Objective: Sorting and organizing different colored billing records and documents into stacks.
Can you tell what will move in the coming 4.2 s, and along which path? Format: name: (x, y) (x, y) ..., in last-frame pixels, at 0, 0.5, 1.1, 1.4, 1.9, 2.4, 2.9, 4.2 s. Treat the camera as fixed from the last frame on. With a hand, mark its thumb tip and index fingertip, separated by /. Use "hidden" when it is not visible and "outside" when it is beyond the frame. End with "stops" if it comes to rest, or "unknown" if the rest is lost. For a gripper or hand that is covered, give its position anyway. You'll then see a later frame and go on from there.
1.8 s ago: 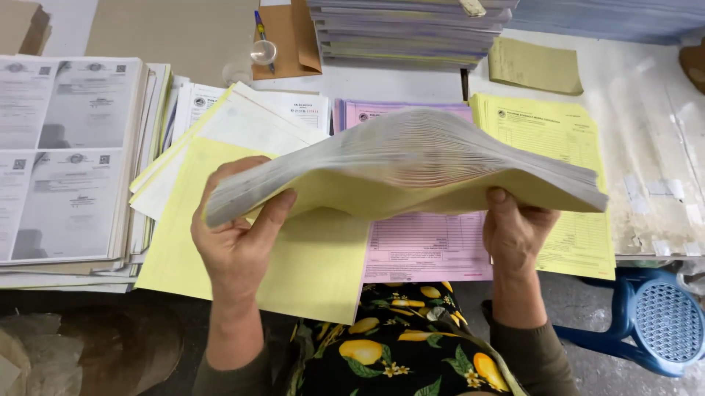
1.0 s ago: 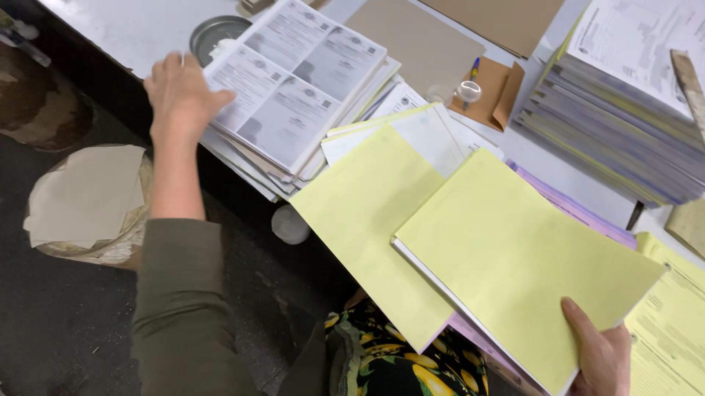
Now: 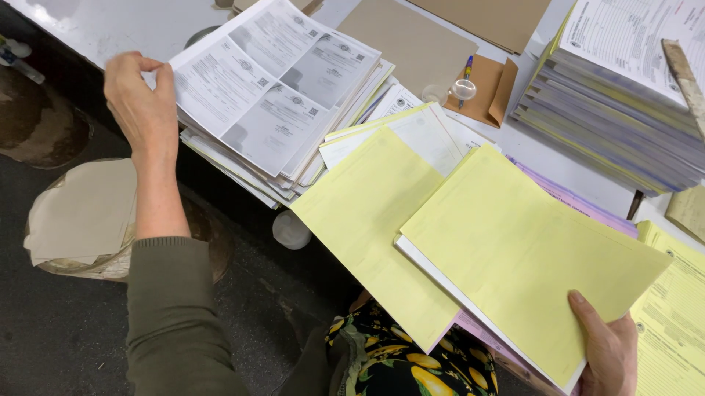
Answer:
thick stack of collated billing forms: (531, 260) (514, 251) (501, 243) (501, 239) (458, 234) (516, 189) (511, 192) (519, 201)
grey cardboard sheet: (204, 134) (403, 165) (475, 204) (472, 194) (461, 198) hidden hidden hidden
printed sheets with four QR-code panels: (275, 84) (338, 97) stops
left hand: (157, 69)/(154, 73) (522, 136)/(553, 134) (572, 295)/(570, 231) (545, 268)/(568, 221) (576, 260)/(576, 215) (512, 109)/(519, 112) (393, 159)/(416, 138) (414, 187)/(401, 156)
right hand: (575, 297)/(584, 284) (571, 289)/(575, 277) (619, 279)/(581, 259) (574, 273)/(567, 257) (490, 275)/(550, 248) (628, 252)/(669, 208) (605, 267)/(624, 244) (589, 284)/(616, 272)

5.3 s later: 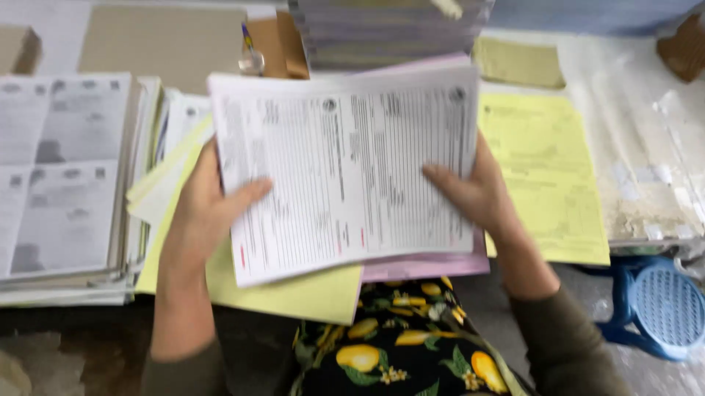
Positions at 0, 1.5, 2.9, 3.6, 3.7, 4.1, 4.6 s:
thick stack of collated billing forms: (347, 171) (360, 192) (363, 170) (387, 181) (380, 181) (388, 182) (401, 200)
left hand: (265, 176)/(239, 123) (273, 215)/(252, 190) (347, 252)/(358, 242) (288, 236)/(320, 219) (305, 229)/(329, 222) (346, 220)/(333, 192) (339, 203)/(338, 161)
right hand: (429, 168)/(444, 132) (458, 200)/(468, 172) (415, 105)/(429, 71) (434, 228)/(443, 189) (438, 235)/(451, 187) (434, 208)/(447, 170) (460, 160)/(450, 182)

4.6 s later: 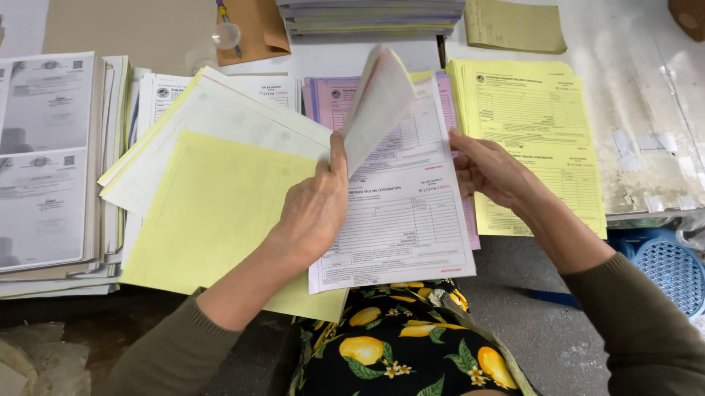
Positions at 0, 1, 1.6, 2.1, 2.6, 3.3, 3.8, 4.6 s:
thick stack of collated billing forms: (391, 181) (433, 100) (424, 101) (341, 142) (344, 159) (346, 149) (374, 152) outside
left hand: (325, 187)/(322, 142) (307, 160)/(298, 105) (318, 143)/(317, 135) (326, 201)/(332, 184) (317, 203)/(340, 194) (268, 179)/(270, 162) (274, 185)/(244, 137) outside
right hand: (452, 136)/(442, 160) (535, 141)/(537, 101) (509, 133)/(496, 131) (361, 69)/(349, 8) (478, 142)/(425, 157) (451, 155)/(452, 136) (474, 164)/(478, 150) outside

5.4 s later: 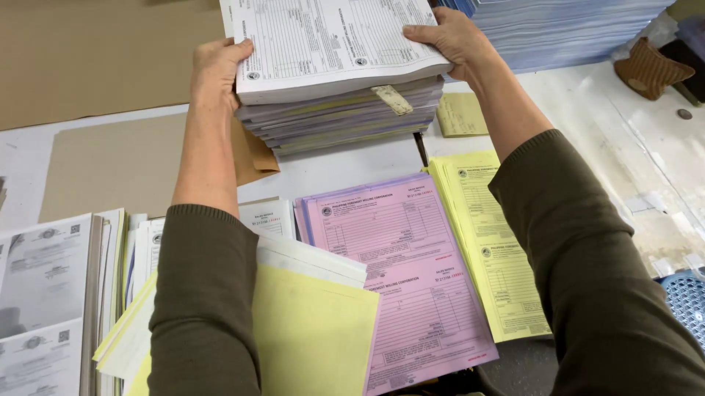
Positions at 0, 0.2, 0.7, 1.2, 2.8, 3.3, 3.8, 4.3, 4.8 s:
loose bundle of sheets with blank yellow top: (286, 324) (286, 324) (286, 324) (286, 324) (269, 330) (275, 322) (274, 302) (272, 302) (352, 271)
flat worn cream-colored stick: (392, 99) (392, 99) (392, 99) (404, 110) hidden hidden hidden hidden hidden
left hand: (250, 41)/(251, 37) (249, 42)/(249, 39) (328, 120)/(316, 86) (323, 114)/(317, 81) unknown
right hand: (408, 28)/(417, 19) (409, 29)/(415, 14) (407, 37)/(414, 28) (414, 105)/(409, 142) (352, 386)/(339, 354) (332, 311)/(346, 247) (331, 281)/(356, 253) (369, 292)/(364, 272) (423, 302)/(423, 272)

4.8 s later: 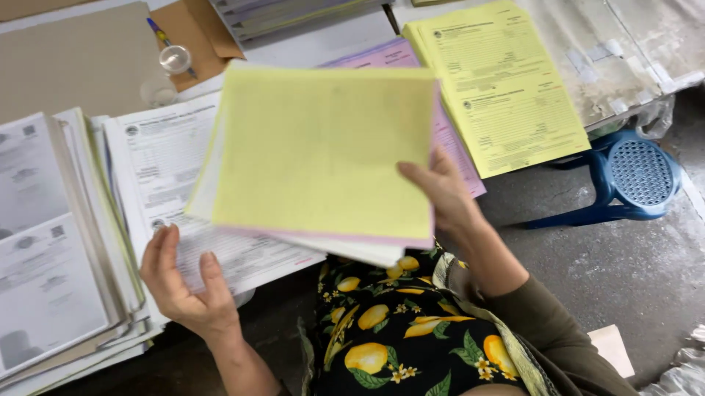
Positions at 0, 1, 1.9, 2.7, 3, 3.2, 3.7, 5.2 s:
loose bundle of sheets with blank yellow top: (325, 156) (581, 55) hidden hidden hidden (557, 94) stops
gathered set of white, pink and yellow invoice sheets: (204, 187) (204, 187) (204, 187) (219, 207) (306, 145) (375, 166) (377, 157) (494, 100)
white invoice sheet: hidden hidden hidden hidden (213, 237) (202, 224) (208, 237) (318, 184)
left hand: (208, 251)/(176, 234) (207, 249)/(203, 237) (245, 239)/(227, 224) (231, 327)/(206, 319) (254, 310)/(248, 286) (233, 298)/(226, 293) (192, 302)/(174, 298) (355, 259)/(359, 247)
right hand: (400, 168)/(397, 143) (597, 88)/(625, 74) (548, 85)/(532, 91) (251, 250)/(268, 241) (341, 156)/(337, 138) (406, 223)/(407, 222) (413, 240)/(418, 230) (519, 141)/(515, 138)

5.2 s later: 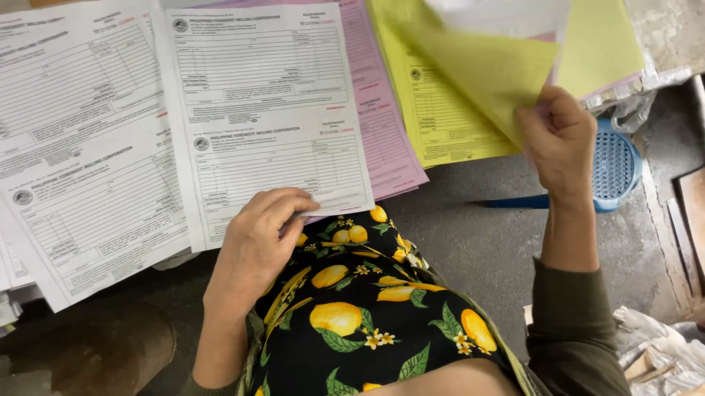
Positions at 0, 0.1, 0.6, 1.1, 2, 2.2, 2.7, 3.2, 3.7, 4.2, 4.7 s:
gathered set of white, pink and yellow invoice sheets: (496, 61) (498, 48) (305, 101) (380, 85) (481, 63) (553, 58) (299, 92) (525, 56) (509, 51) (508, 39) (509, 61)
white invoice sheet: (270, 121) (277, 120) (263, 151) hidden hidden hidden hidden hidden hidden hidden hidden
white invoice sheet: (83, 148) (83, 148) (83, 148) (108, 139) (268, 117) (277, 115) (239, 54) hidden hidden hidden hidden
white invoice sheet: hidden hidden hidden hidden (73, 146) (73, 146) (73, 146) (73, 146) (73, 146) (95, 153) (262, 125)
left hand: (303, 216)/(309, 204) (306, 215)/(312, 204) (248, 254)/(208, 198) (139, 238)/(137, 223) (303, 223)/(306, 211) (309, 219)/(302, 212) (328, 236)/(330, 220) (332, 216)/(346, 186) (205, 258)/(193, 215) (127, 237)/(125, 226) (328, 217)/(336, 190)
right hand: (510, 117)/(508, 112) (498, 113)/(490, 104) (371, 170)/(374, 112) unknown

